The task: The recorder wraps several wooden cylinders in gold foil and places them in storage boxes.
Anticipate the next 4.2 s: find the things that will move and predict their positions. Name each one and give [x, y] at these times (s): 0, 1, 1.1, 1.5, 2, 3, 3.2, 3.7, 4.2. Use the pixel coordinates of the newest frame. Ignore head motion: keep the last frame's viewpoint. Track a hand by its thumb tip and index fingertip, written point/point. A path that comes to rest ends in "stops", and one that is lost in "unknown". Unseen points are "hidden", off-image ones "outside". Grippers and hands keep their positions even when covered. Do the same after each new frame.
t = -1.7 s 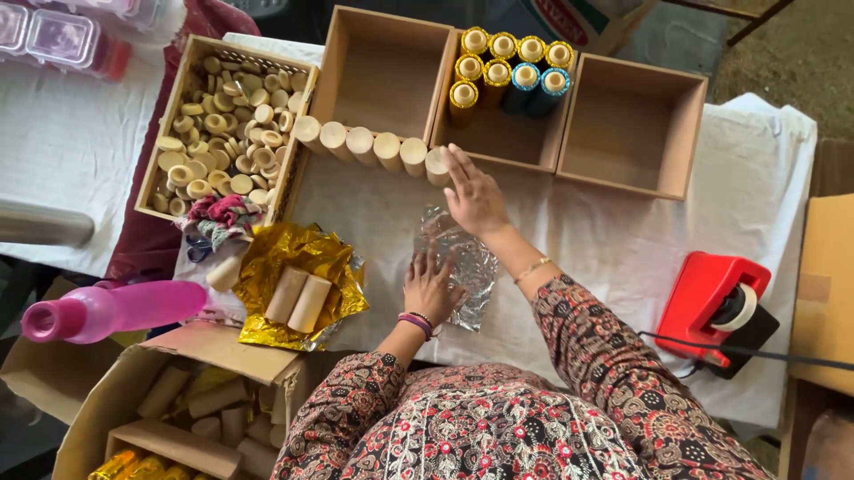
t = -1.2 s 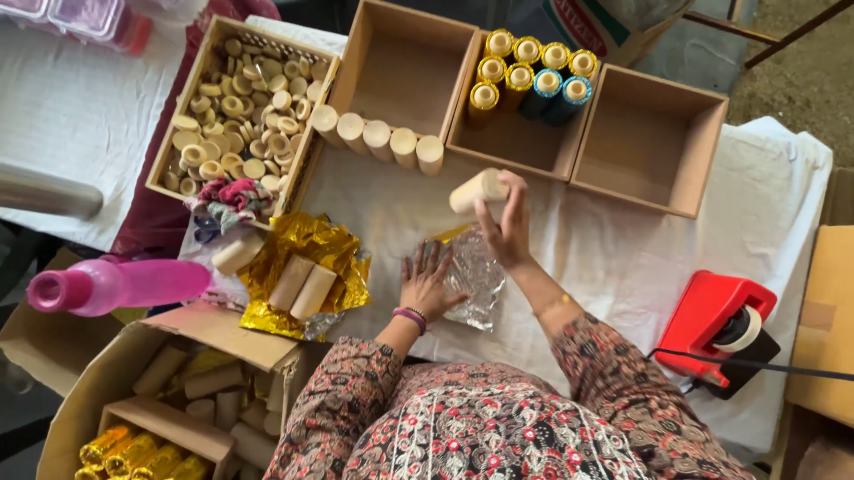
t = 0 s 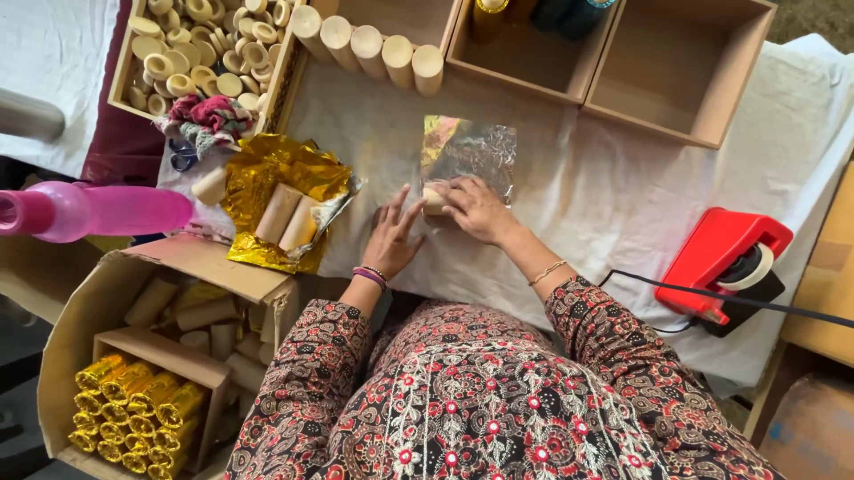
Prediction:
gold and silver foil sheet: [468, 163] [466, 160] [462, 163] [458, 182] [451, 171] [456, 185] [454, 186] [451, 184] [454, 178]
left hand: [422, 239]/[424, 198] [428, 207]/[420, 198] [428, 205]/[423, 189] [426, 208]/[429, 183] [424, 203]/[426, 185] [424, 197]/[424, 182] [424, 196]/[423, 181] [422, 195]/[420, 183] [410, 163]/[407, 162]
right hand: [446, 212]/[432, 186] [447, 222]/[446, 180] [459, 218]/[453, 182] [466, 211]/[470, 180] [464, 209]/[467, 182] [455, 216]/[445, 193] [448, 214]/[442, 191] [445, 212]/[432, 186] [442, 205]/[435, 181]

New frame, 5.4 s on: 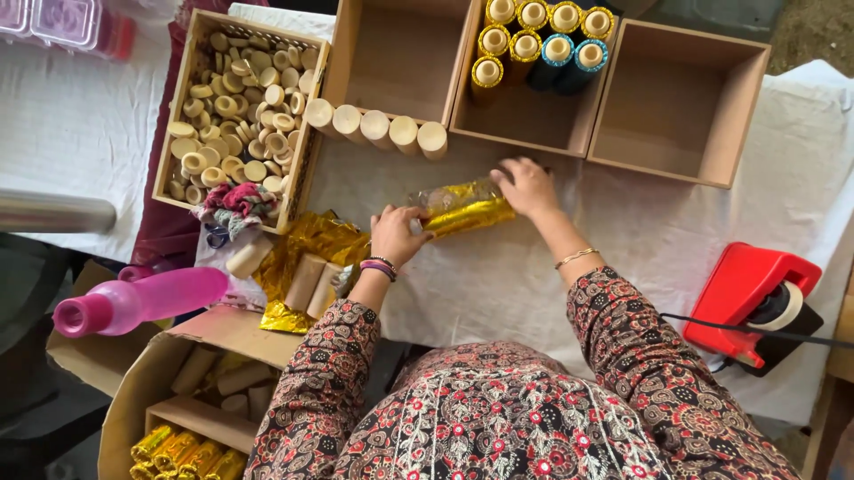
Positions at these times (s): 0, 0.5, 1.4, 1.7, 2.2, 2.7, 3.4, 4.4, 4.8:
wooden cylinder: [466, 216] [464, 219] [452, 205] [450, 207] [441, 195] [440, 200] [447, 200] [505, 259] [511, 281]
gold and silver foil sheet: [464, 209] [462, 215] [452, 205] [450, 207] [441, 195] [440, 200] [449, 191] [506, 245] [517, 280]
left hand: [432, 236]/[425, 218] [429, 239]/[425, 220] [401, 210]/[391, 195] [428, 236]/[420, 209] [421, 217]/[417, 194] [428, 217]/[428, 188] [447, 228]/[443, 223] [510, 290]/[504, 249] [518, 294]/[514, 247]
right hand: [492, 174]/[503, 161] [487, 187]/[486, 168] [435, 213]/[429, 201] [437, 207]/[429, 200] [448, 208]/[437, 181] [449, 211]/[441, 193] [487, 226]/[490, 204] [510, 274]/[499, 263] [512, 301]/[502, 275]

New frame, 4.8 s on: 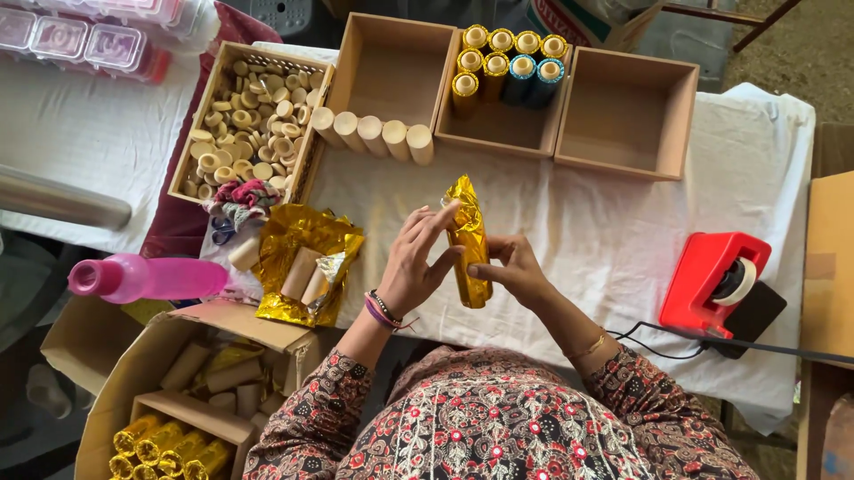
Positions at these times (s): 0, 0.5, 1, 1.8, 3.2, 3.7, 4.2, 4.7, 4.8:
wooden cylinder: [470, 256] [473, 269] [469, 260] [482, 243] [485, 243] [485, 253] [470, 249] [460, 236] [459, 236]
gold and silver foil sheet: [468, 245] [472, 269] [469, 260] [482, 243] [485, 243] [485, 253] [470, 249] [460, 236] [459, 236]
left hand: [462, 248]/[456, 204] [458, 249]/[460, 210] [456, 249]/[457, 235] [456, 252]/[457, 237] [465, 247]/[463, 227] [464, 243]/[461, 219] [436, 237]/[419, 200] [262, 154]/[257, 151] [266, 140]/[256, 132]
right hand: [470, 273]/[462, 252] [472, 281]/[467, 261] [456, 282]/[470, 251] [479, 261]/[494, 225] [480, 261]/[484, 235] [486, 266]/[482, 249] [472, 265]/[470, 247] [455, 251]/[461, 232] [455, 252]/[461, 232]

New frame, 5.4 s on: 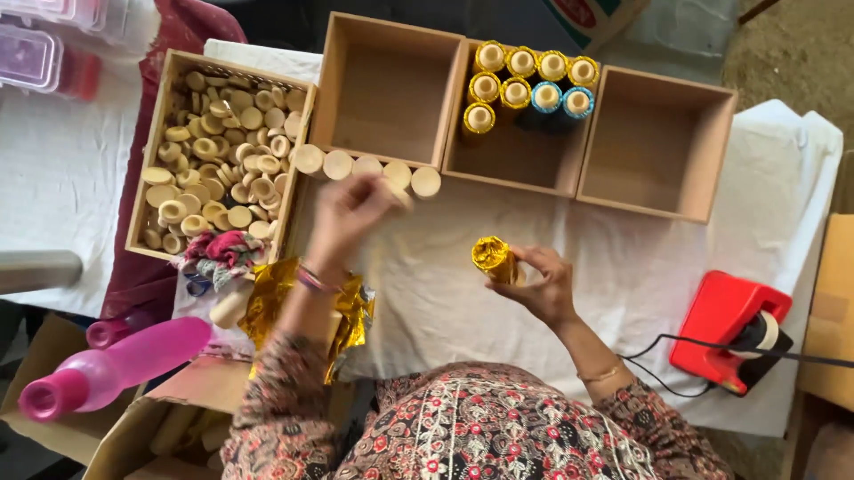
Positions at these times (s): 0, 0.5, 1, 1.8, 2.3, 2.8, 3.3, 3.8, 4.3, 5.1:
wooden cylinder: [495, 261] [518, 309] [550, 297] [542, 293] [565, 334] [552, 314] [563, 294] [525, 152] [513, 134] [508, 136]
gold and silver foil sheet: [495, 261] [518, 309] [550, 297] [542, 293] [565, 334] [552, 314] [563, 294] [525, 152] [513, 134] [508, 136]
small round wooden cap: [398, 197] [505, 318] [548, 296] [576, 278] hidden hidden hidden [529, 148] [514, 129] [509, 128]
left hand: [386, 189]/[390, 183] [498, 309]/[511, 273] [516, 296]/[517, 264] [526, 316]/[522, 278] [529, 346]/[536, 290] [525, 328]/[532, 289] [521, 312]/[508, 244] [442, 306]/[430, 270] stops
right hand: [490, 286]/[507, 252] [507, 304]/[525, 278] [526, 302]/[547, 274] [541, 321]/[542, 247] [572, 349]/[569, 302] [577, 364]/[574, 287] [561, 298]/[569, 260] [507, 149]/[529, 131] [497, 133]/[520, 122] [489, 154]/[514, 150]

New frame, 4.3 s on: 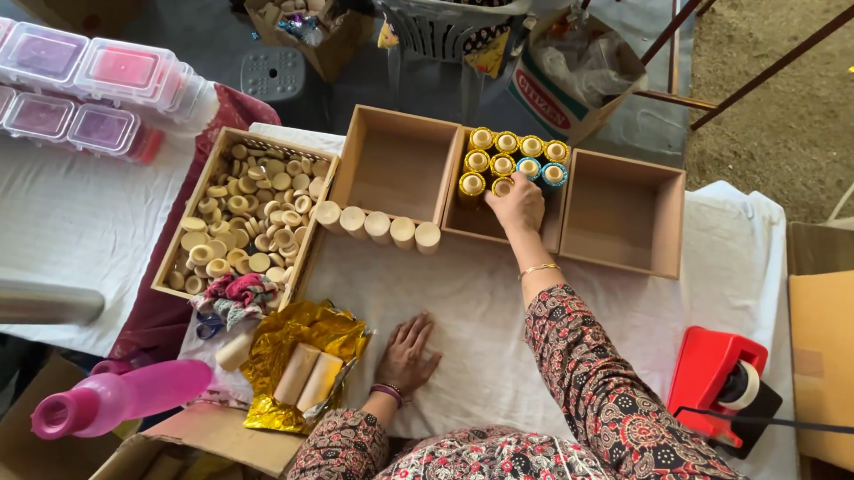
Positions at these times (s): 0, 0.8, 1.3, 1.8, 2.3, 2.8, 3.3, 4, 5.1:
gold and silver foil sheet: hidden hidden hidden hidden hidden [276, 338] [301, 361] [404, 339] [443, 331]
pair of wooden cylinders: [308, 377] [308, 377] [308, 377] [308, 377] [293, 372] [301, 366] [264, 375] [255, 355] [280, 370]
left hand: [438, 354]/[429, 320] [438, 353]/[431, 319] [442, 352]/[434, 320] [408, 344]/[402, 325] [303, 358]/[282, 343] [326, 383]/[287, 336] [284, 363]/[235, 349] [287, 343]/[237, 333] [447, 365]/[424, 305]
right hand: [488, 190]/[509, 182] [482, 210]/[504, 207] [504, 251]/[517, 228] [498, 345]/[501, 317] [461, 345]/[462, 330] [311, 330]/[303, 311] [336, 331]/[332, 330] [456, 313]/[451, 306] [445, 321]/[445, 286]

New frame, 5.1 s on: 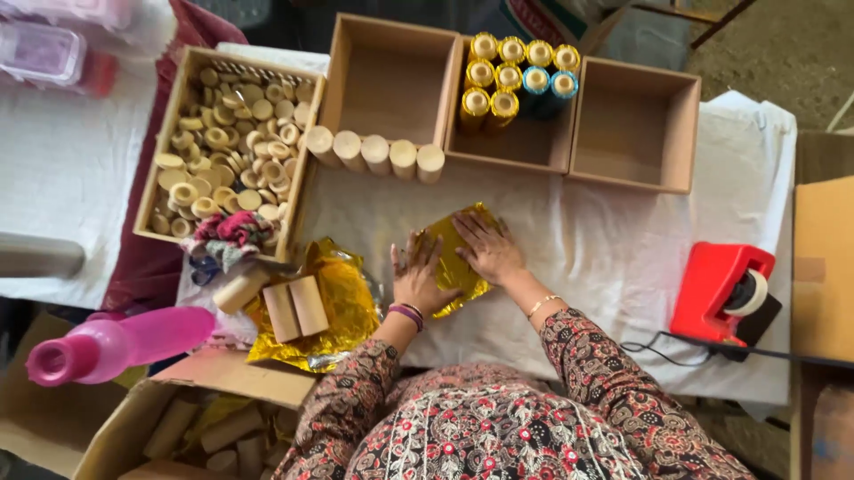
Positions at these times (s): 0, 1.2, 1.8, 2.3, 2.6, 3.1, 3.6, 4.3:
gold and silver foil sheet: [456, 260] [453, 254] [454, 250] [475, 209] [474, 258] [469, 242] [463, 247] [453, 231]
wooden cylinder: [430, 163] [430, 163] [430, 163] [430, 163] [430, 163] [430, 163] [435, 161] [463, 252]
left hand: [462, 293]/[436, 236] [423, 243]/[399, 216] [427, 240]/[396, 229] [456, 241]/[456, 236] [479, 287]/[482, 280] [461, 282]/[460, 262] [458, 294]/[462, 262] [413, 290]/[418, 265]
right hand: [458, 250]/[456, 215] [470, 238]/[479, 202] [468, 229]/[480, 195] [509, 227]/[500, 213] [497, 238]/[508, 207] [488, 224]/[497, 182] [424, 175]/[437, 143] [470, 275]/[464, 238]

